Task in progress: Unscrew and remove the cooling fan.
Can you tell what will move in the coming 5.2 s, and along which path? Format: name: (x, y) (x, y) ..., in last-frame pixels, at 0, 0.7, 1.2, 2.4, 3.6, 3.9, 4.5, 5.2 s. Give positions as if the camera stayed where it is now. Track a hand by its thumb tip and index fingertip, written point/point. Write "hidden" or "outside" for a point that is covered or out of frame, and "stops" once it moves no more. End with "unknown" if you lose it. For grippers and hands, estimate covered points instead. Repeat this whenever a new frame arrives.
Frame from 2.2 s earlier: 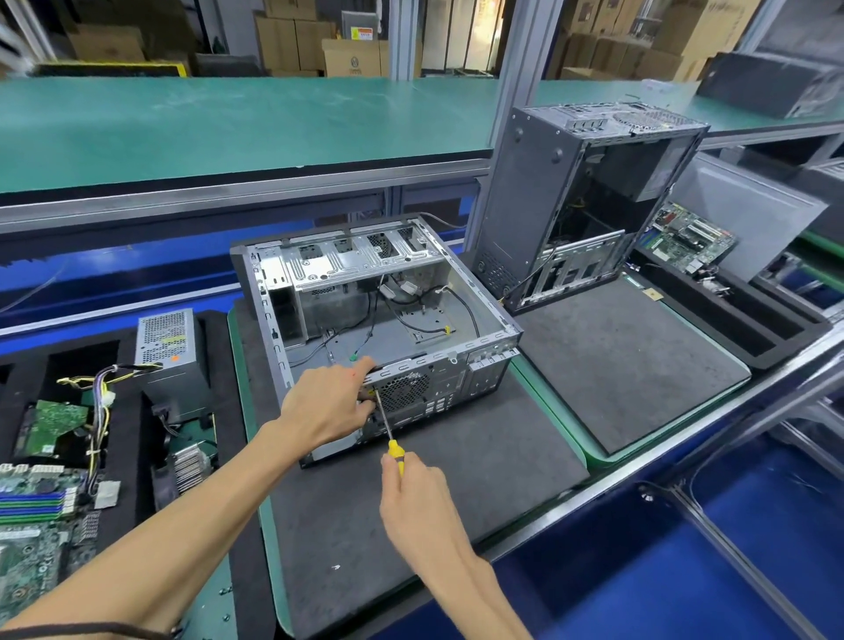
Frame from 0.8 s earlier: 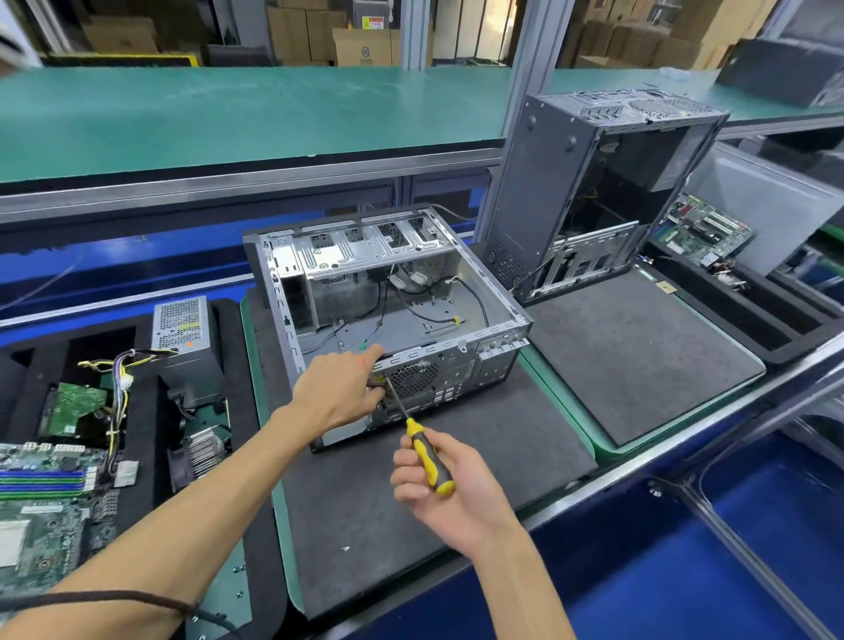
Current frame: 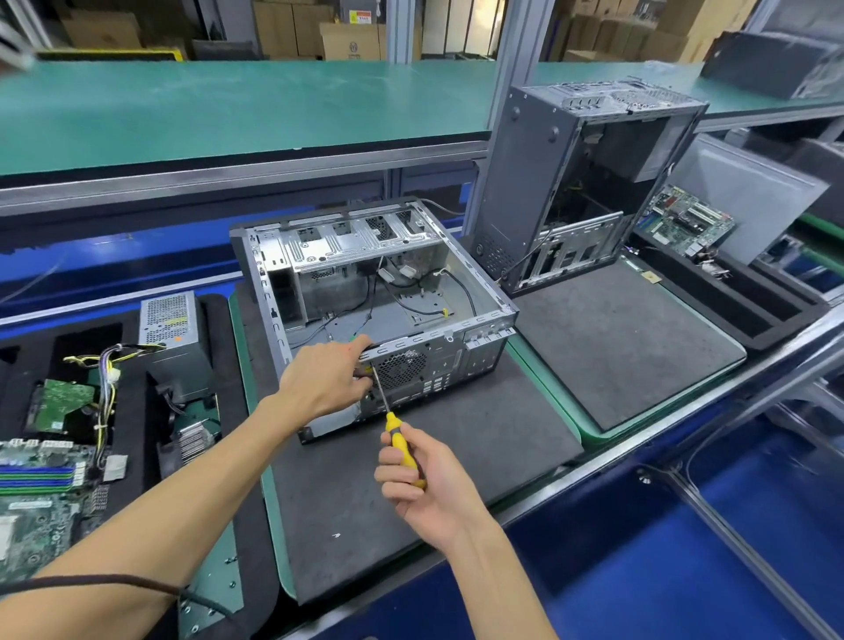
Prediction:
yellow and black screwdriver: (394, 426) (387, 423) (395, 429) (469, 450) (455, 394) stops
left hand: (367, 372)/(370, 339) (368, 375)/(369, 340) (376, 363)/(387, 374) (430, 457)/(431, 453) (420, 348)/(418, 329) stops
right hand: (395, 428)/(385, 441) (379, 429)/(384, 445) (384, 441)/(392, 444) (477, 458)/(472, 475) (460, 402)/(450, 419) (465, 399)/(456, 417) (454, 401)/(448, 403) (451, 400)/(442, 414)

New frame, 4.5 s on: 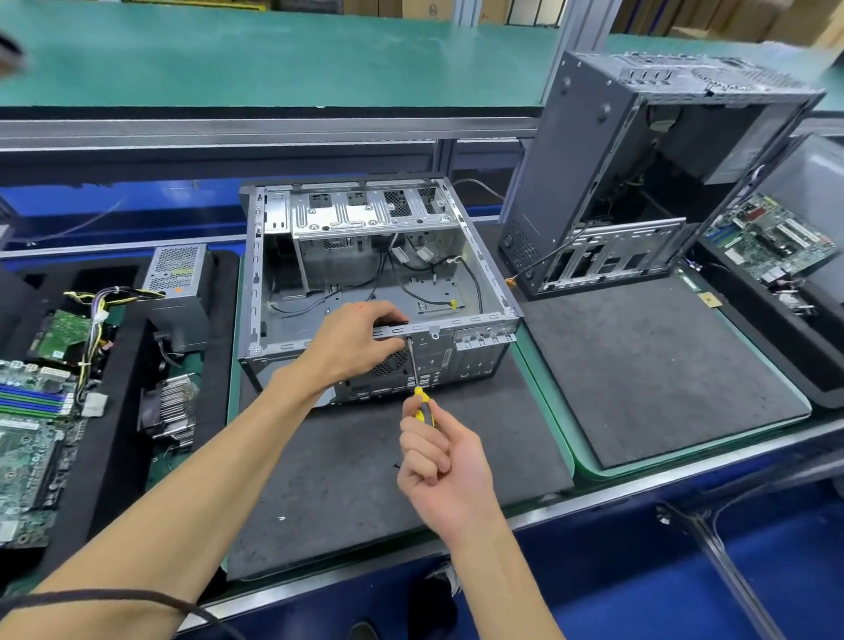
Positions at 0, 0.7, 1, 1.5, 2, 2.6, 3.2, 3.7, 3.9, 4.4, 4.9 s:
right hand: (416, 408)/(406, 409) (414, 406)/(402, 419) (421, 407)/(406, 418) (412, 406)/(388, 420) (422, 402)/(416, 431) unknown

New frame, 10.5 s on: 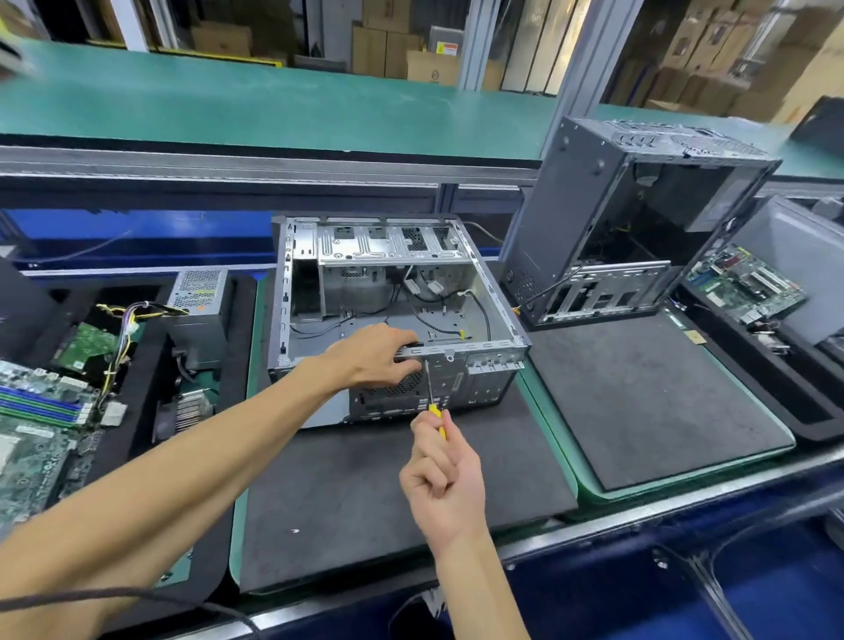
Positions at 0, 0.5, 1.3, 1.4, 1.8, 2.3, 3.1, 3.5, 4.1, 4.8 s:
yellow and black screwdriver: (444, 402) (440, 398) (441, 391) (430, 412) (420, 428) (427, 423) (429, 413) (430, 412) (434, 405) (436, 414)
left hand: (419, 357)/(415, 342) (419, 356)/(410, 348) (448, 391)/(453, 394) (438, 403)/(448, 411) (428, 426)/(436, 425) (432, 424)/(432, 424) (431, 410)/(428, 426) (439, 411)/(427, 425) (429, 401)/(446, 427) (433, 410)/(448, 417)

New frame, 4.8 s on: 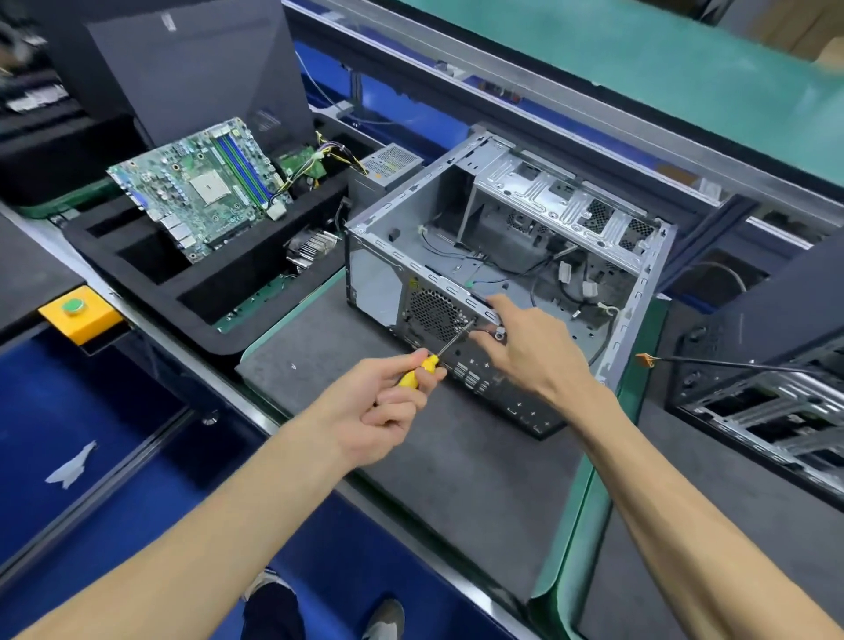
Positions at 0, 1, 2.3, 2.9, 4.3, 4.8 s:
yellow and black screwdriver: (430, 363) (427, 361) (426, 372) (426, 380) (391, 350) (392, 385)
black cooling fan: (438, 313) (439, 312) (440, 311) (440, 310) (460, 288) (460, 288)
left hand: (432, 358)/(440, 376) (436, 367)/(420, 381) (424, 354)/(442, 386) (434, 361)/(440, 386) (407, 380)/(399, 379) (396, 403)/(391, 397)
right hand: (469, 327)/(485, 295) (471, 327)/(488, 299) (484, 320)/(484, 294) (486, 317)/(481, 297) (505, 306)/(500, 287) (470, 396)/(450, 386)

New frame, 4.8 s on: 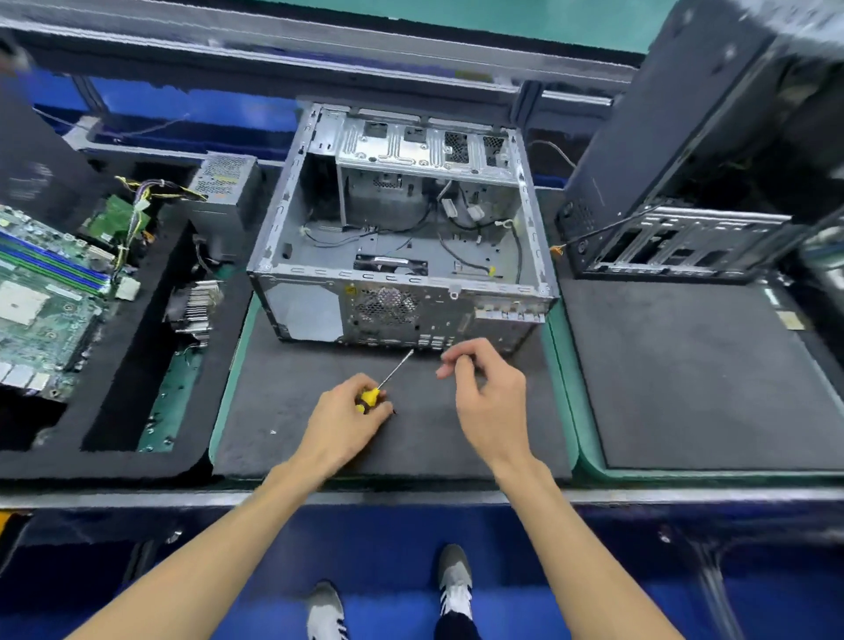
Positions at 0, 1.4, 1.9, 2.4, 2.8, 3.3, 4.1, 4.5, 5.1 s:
yellow and black screwdriver: (377, 389) (417, 399) (416, 391) (419, 391) (406, 394) (417, 388) (419, 391) (412, 387) (422, 391)
black cooling fan: (389, 272) (387, 310) stops
left hand: (390, 402)/(383, 400) (434, 308)/(416, 293) (435, 312)/(403, 301) stops
right hand: (462, 359)/(444, 361) (423, 409)/(395, 416) (424, 403)/(400, 407) (426, 404)/(401, 411) (407, 403)/(383, 403) (413, 394)/(406, 418) (428, 392)/(392, 399) (411, 394)/(392, 402) (429, 390)/(410, 407)

